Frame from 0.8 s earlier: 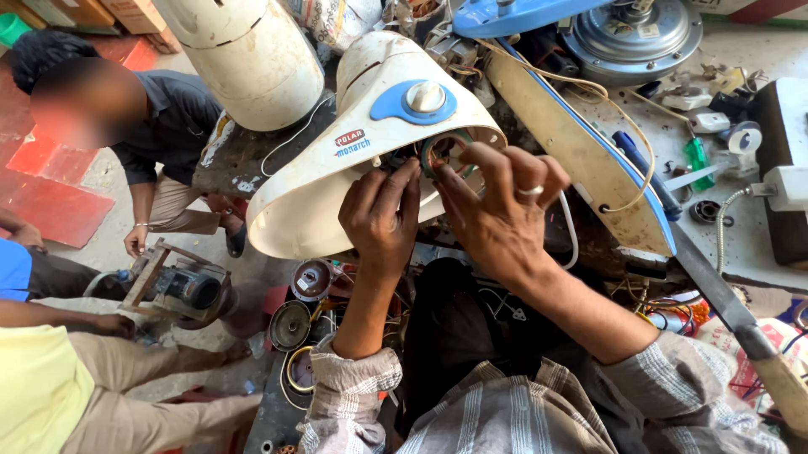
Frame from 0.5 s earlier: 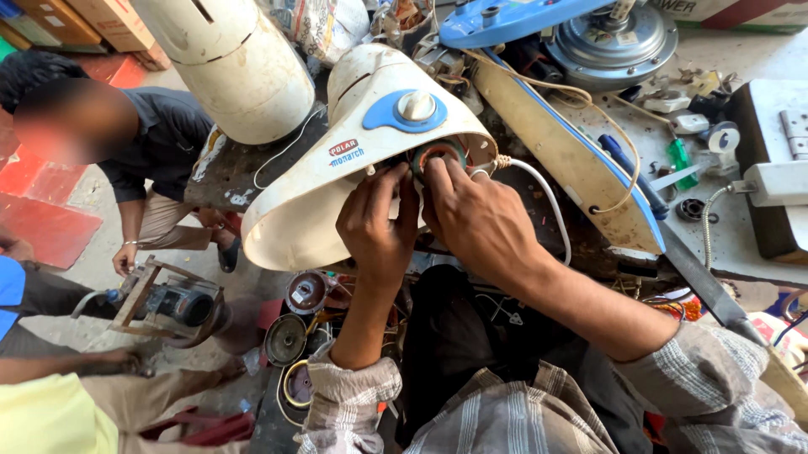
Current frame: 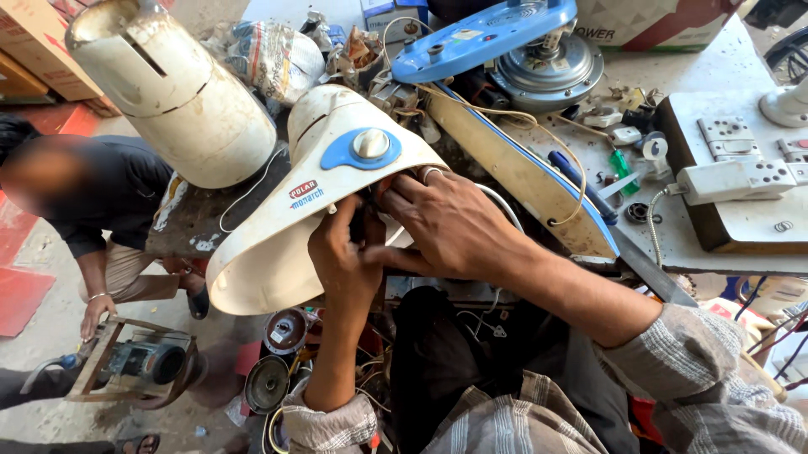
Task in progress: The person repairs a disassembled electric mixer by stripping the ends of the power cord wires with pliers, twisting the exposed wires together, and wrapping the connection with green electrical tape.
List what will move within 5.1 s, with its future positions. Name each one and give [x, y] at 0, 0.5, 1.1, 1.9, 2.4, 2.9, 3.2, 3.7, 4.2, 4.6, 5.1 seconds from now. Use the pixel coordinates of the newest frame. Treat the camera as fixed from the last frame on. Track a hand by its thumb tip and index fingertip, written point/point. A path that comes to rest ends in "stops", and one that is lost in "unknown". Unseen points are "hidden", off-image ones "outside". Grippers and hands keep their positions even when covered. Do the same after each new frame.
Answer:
green electrical tape roll: [386, 189] [390, 222] [472, 275] [603, 174] [587, 171] stops
white power cord: [490, 194] [490, 194] [462, 192] [449, 183] [444, 182] [450, 179] [461, 180] [459, 185] [452, 185] stops
left hand: [372, 216]/[365, 204] [363, 203]/[360, 202] [361, 206]/[369, 211] [355, 281]/[350, 272] [368, 295]/[354, 290] [388, 298]/[378, 282] [405, 282]/[405, 272] [404, 280]/[397, 270] [389, 280]/[383, 267] [381, 280]/[389, 269] [423, 265]/[428, 255]
right hand: [377, 251]/[385, 195] [377, 245]/[393, 224] [469, 303]/[476, 284] [604, 183]/[606, 164] [402, 286]/[385, 264] [398, 277]/[400, 266] [417, 272]/[407, 268] [432, 305]/[419, 282] [472, 169]/[479, 180] [491, 175]/[497, 174] [457, 293]/[462, 280]

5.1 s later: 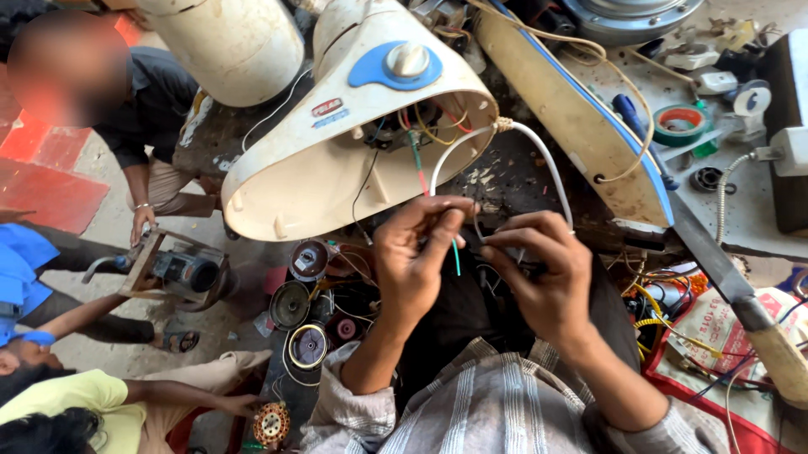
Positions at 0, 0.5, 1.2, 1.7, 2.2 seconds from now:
left hand: [454, 216]/[462, 206] [484, 222]/[477, 216] [493, 234]/[487, 227] [484, 231]/[468, 217] [437, 266]/[427, 257]
right hand: [488, 251]/[496, 238] [493, 236]/[504, 189] [520, 250]/[514, 227] [537, 220]/[540, 215] [542, 270]/[547, 263]

